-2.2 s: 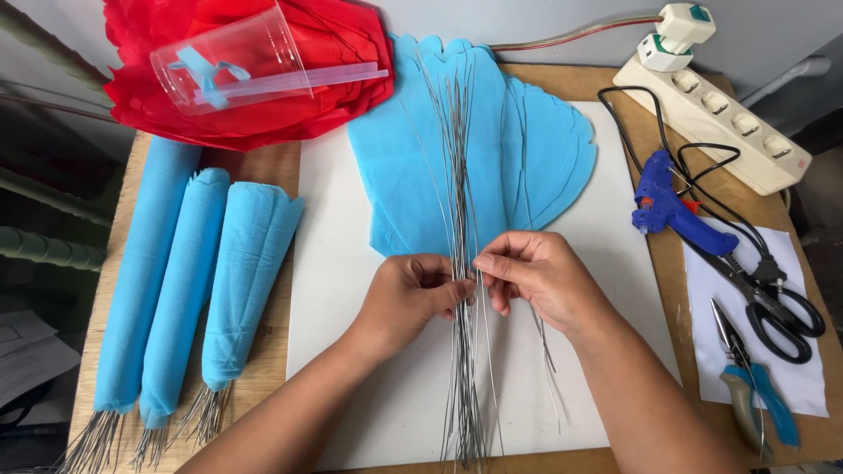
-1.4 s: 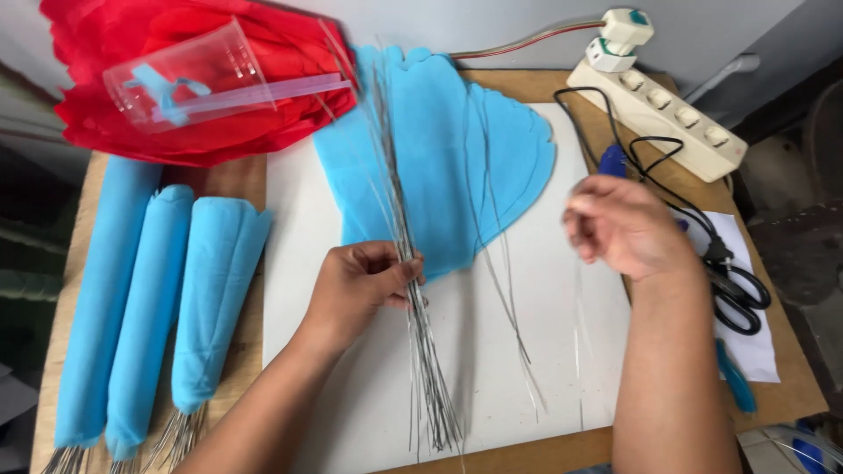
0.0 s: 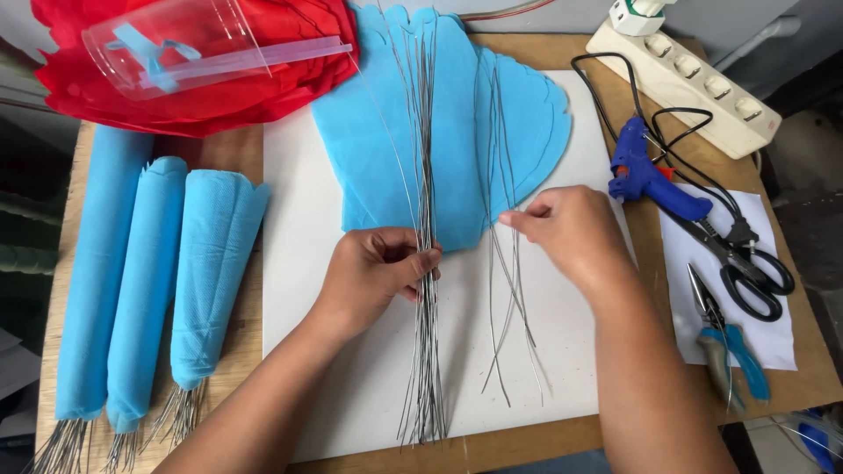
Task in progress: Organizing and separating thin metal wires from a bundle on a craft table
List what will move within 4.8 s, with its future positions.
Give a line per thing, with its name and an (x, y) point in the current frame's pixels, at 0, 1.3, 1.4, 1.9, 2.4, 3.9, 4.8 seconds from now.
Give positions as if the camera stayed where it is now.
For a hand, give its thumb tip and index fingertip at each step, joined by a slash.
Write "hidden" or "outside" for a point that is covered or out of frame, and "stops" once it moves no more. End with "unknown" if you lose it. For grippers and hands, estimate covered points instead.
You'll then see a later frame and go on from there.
bundle of thin metal wires: (425, 248) (425, 249) (425, 248) (440, 256) (436, 252) (443, 255) (450, 258)
left hand: (439, 257)/(438, 255) (438, 256)/(437, 256) (439, 256)/(438, 255) (455, 272)/(452, 269) (451, 268)/(450, 276) (453, 273)/(453, 272) (457, 275)/(457, 273)
right hand: (515, 220)/(523, 226) (530, 204)/(532, 209) (533, 201)/(539, 208) (454, 244)/(453, 243) (479, 237)/(479, 238) (462, 245)/(462, 247) (458, 244)/(457, 251)

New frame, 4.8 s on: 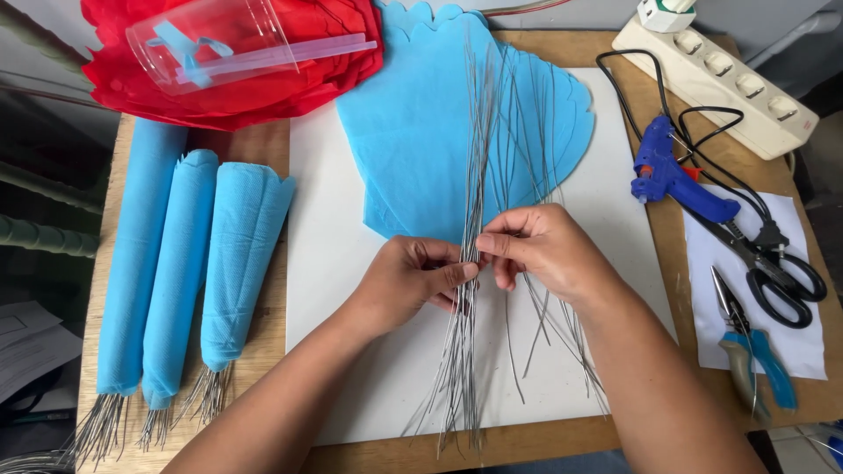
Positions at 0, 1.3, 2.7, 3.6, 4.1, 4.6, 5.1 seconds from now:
bundle of thin metal wires: (469, 253) (455, 243) (463, 256) stops
right hand: (478, 240)/(476, 247) (540, 210)/(549, 205) (533, 207)/(540, 202) (478, 254)/(480, 257) (543, 214)/(549, 215) (480, 249)/(486, 258) (482, 252)/(480, 246)

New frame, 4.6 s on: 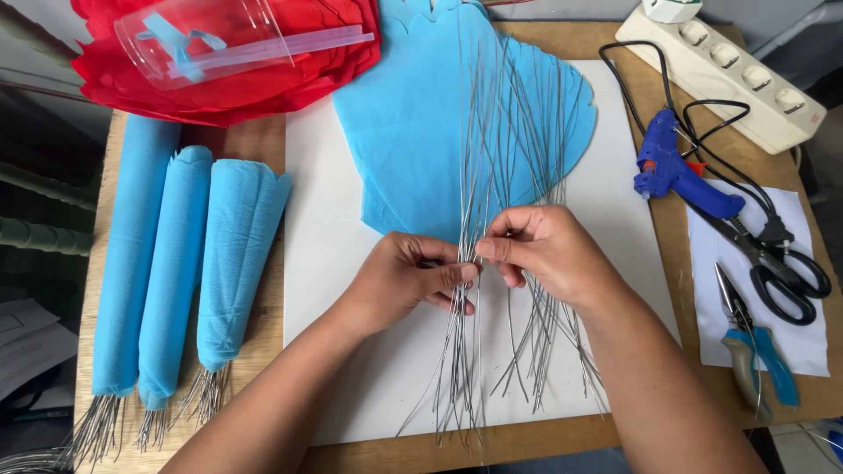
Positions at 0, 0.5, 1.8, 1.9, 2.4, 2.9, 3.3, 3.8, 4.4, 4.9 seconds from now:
bundle of thin metal wires: (465, 250) (462, 250) (458, 248) (461, 248) (446, 241) (463, 251) (462, 252) (459, 251) (460, 253) (465, 256)
left hand: (477, 274)/(480, 273) (477, 276)/(477, 272) (478, 272)/(475, 269) (479, 274)/(477, 269) (462, 254)/(462, 250) (476, 268)/(479, 264) (471, 272)/(469, 260) (471, 271)/(466, 262) (474, 274)/(470, 263) (482, 278)/(478, 263)
right hand: (477, 247)/(484, 256) (479, 250)/(478, 243) (477, 250)/(475, 240) (473, 246)/(472, 239) (522, 235)/(521, 234) (475, 245)/(470, 240) (475, 248)/(472, 244) (474, 252)/(473, 244) (470, 254)/(469, 244) (464, 254)/(465, 250)

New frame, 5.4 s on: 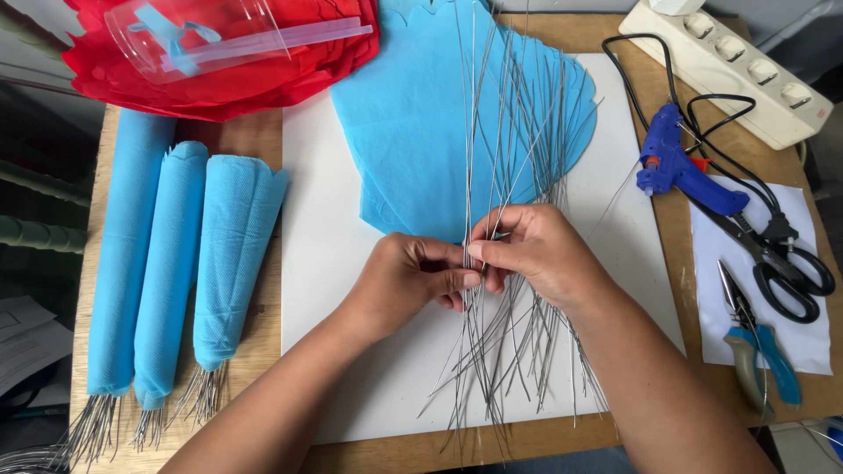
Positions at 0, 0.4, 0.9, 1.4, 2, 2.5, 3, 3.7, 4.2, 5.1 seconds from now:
bundle of thin metal wires: (469, 253) (472, 252) (476, 252) (483, 253) (483, 252) (495, 250) (533, 251) stops
single thin metal wire: hidden hidden hidden hidden (466, 249) (462, 247) (423, 189) (466, 400) (469, 375) (473, 427)
left hand: (487, 281)/(486, 267) (485, 279)/(486, 269) (484, 282)/(488, 271) (481, 285)/(487, 273) (481, 283)/(485, 269) (471, 268)/(474, 260) (432, 221)/(440, 205) (494, 458)/(501, 434) outside/(507, 471) (490, 457)/(490, 445)
right hand: (473, 255)/(470, 247) (476, 257)/(473, 247) (482, 257)/(477, 248) (482, 260)/(480, 253) (473, 251)/(470, 248) (480, 246)/(478, 243) (528, 182)/(538, 170) outside outside outside

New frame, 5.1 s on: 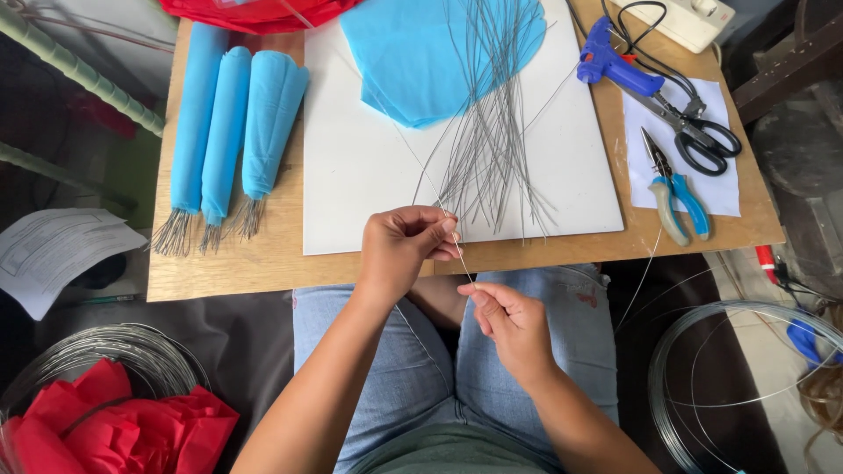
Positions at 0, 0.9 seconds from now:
single thin metal wire: (441, 211) (442, 182)
left hand: (451, 221)/(453, 221) (473, 254)/(470, 247)

